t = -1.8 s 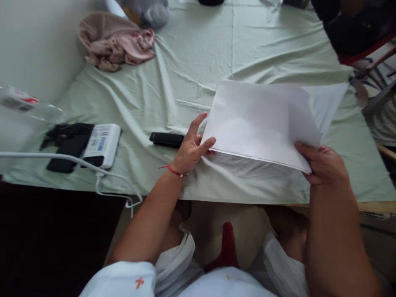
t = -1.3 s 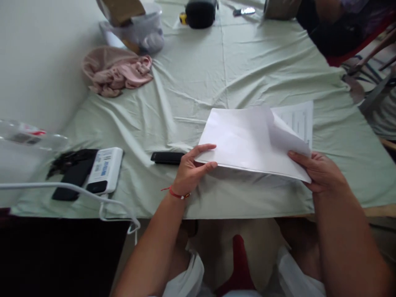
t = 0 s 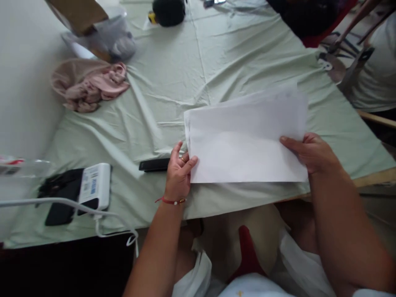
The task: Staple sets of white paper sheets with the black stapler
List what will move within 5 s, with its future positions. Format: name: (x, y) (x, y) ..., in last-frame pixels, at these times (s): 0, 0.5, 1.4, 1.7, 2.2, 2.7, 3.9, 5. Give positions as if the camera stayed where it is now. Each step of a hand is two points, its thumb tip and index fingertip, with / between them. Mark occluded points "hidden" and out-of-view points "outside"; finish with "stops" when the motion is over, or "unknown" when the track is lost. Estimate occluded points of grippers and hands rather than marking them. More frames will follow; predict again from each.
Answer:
stack of white paper sheets: (247, 139) (235, 148) (233, 151) (230, 150) (227, 139) (235, 150) (238, 135) (229, 138)
left hand: (197, 155)/(187, 141) (207, 157)/(204, 155) (208, 160)/(201, 160) (208, 158)/(204, 159) (193, 161)/(190, 156) (195, 166)/(188, 160) (203, 162)/(201, 171) (134, 163)/(147, 168)
right hand: (276, 140)/(279, 139) (276, 135)/(279, 135) (277, 134)/(277, 136) (273, 135)/(274, 137) (270, 138)/(272, 125) (271, 150)/(277, 143) (270, 143)/(275, 141) (249, 151)/(254, 149)

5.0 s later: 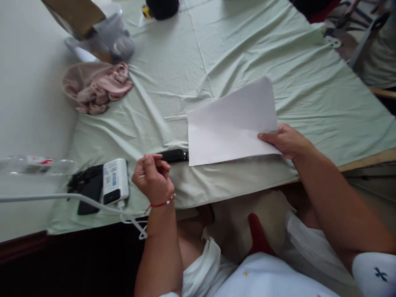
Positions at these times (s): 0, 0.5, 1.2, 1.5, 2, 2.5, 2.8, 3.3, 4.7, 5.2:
stack of white paper sheets: (234, 125) (232, 123) (230, 124) (230, 121) (236, 120) (227, 129) (230, 124) (240, 115) (246, 123) (238, 115)
black stapler: (171, 156) (168, 156) (168, 157) (170, 156) (158, 162) stops
left hand: (148, 154)/(160, 158) (170, 154)/(172, 148) (172, 154)/(174, 149) (180, 154)/(178, 151) (164, 153)/(159, 150) (197, 151)/(192, 152) (197, 147)/(194, 150) (204, 148)/(199, 148) (198, 154)/(189, 152) (203, 153)/(198, 143)
right hand: (254, 137)/(260, 135) (251, 135)/(255, 132) (250, 135)/(255, 132) (250, 134)/(255, 131) (262, 129)/(267, 127) (263, 125)/(265, 123) (266, 118)/(266, 118) (277, 114)/(277, 111) (269, 122)/(282, 113) (263, 128)/(274, 113)

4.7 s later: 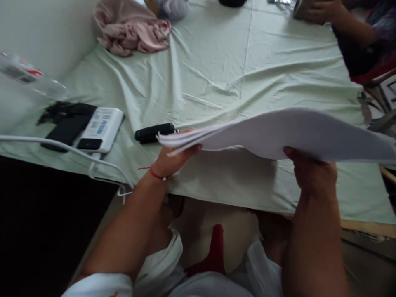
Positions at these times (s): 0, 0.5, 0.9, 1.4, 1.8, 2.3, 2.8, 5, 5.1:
stack of white paper sheets: (266, 137) (260, 126) (274, 134) (262, 116) (259, 119) (263, 118) (250, 131) (251, 118) (261, 109)
black stapler: (156, 133) (156, 133) (156, 133) (156, 133) (156, 133) (156, 133) (156, 133) (165, 140) (162, 140)
left hand: (205, 144)/(196, 138) (208, 146)/(207, 134) (212, 149)/(204, 152) (211, 151)/(214, 156) (218, 159)/(204, 156) (216, 161)/(206, 168) (206, 155)/(195, 163) (167, 126)/(162, 120) (164, 126)/(167, 123)
right hand: (287, 147)/(302, 144) (278, 150)/(293, 141) (275, 153)/(286, 147) (289, 147)/(296, 144) (284, 148)/(289, 146) (285, 146)/(291, 144) (268, 155)/(272, 156) (262, 143)/(271, 145) (269, 142)/(281, 141)

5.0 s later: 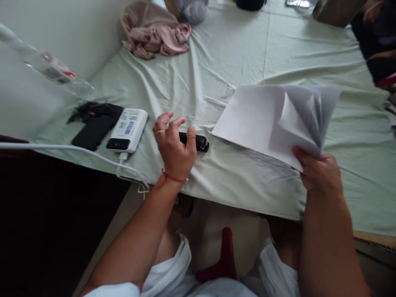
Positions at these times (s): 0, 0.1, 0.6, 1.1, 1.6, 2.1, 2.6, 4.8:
stack of white paper sheets: (277, 122) (289, 113) (279, 134) (282, 137) (289, 130) (299, 127) (284, 138) (294, 140)
left hand: (195, 128)/(189, 122) (198, 129)/(196, 126) (236, 151)/(232, 144) (238, 147)/(227, 151) (240, 142)/(223, 153) (243, 150)/(227, 151) (232, 135)/(232, 144) unknown
right hand: (289, 148)/(298, 150) (297, 148)/(309, 147) (303, 161)/(309, 155) (313, 151)/(316, 151) (321, 146)/(323, 149) (325, 148)/(331, 149) (320, 152)/(319, 154) (306, 166)/(310, 163)

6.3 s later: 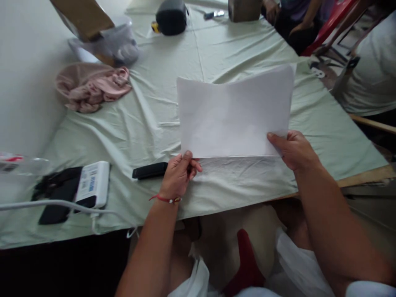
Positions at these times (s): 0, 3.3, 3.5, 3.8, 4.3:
stack of white paper sheets: (235, 117) (220, 123) (231, 113) (216, 120) (213, 123)
left hand: (197, 148)/(193, 164) (198, 157)/(190, 151) (198, 152)/(198, 149) (199, 156)/(194, 155) (192, 156)/(186, 150)
right hand: (265, 134)/(267, 135) (262, 145)/(264, 146) (265, 142)/(267, 145) (264, 140)/(268, 149) (263, 145)/(269, 149)

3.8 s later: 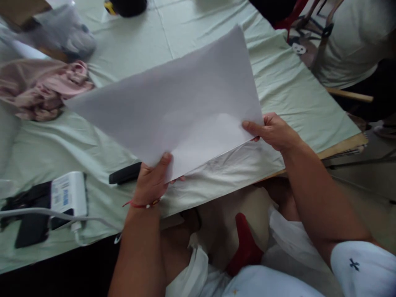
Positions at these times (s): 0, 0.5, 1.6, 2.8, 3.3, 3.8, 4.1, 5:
stack of white paper sheets: (186, 109) (184, 113) (190, 125) (213, 122) (206, 121) (193, 129) (190, 129) (211, 115)
black stapler: (128, 173) (128, 173) (128, 173) (128, 173) (128, 173) (132, 173) (130, 173) (118, 179)
left hand: (174, 151)/(171, 150) (168, 152)/(162, 146) (183, 162)/(177, 161) (174, 171)/(172, 171) (118, 174)/(119, 171) (133, 168)/(135, 158) (135, 168)/(138, 157) (132, 170)/(139, 164)
right hand: (240, 124)/(246, 133) (239, 129)/(247, 133) (242, 136)/(242, 133) (237, 133)/(249, 135) (228, 134)/(240, 135) (218, 139)/(230, 142) (215, 140)/(226, 142) (240, 127)/(246, 125)

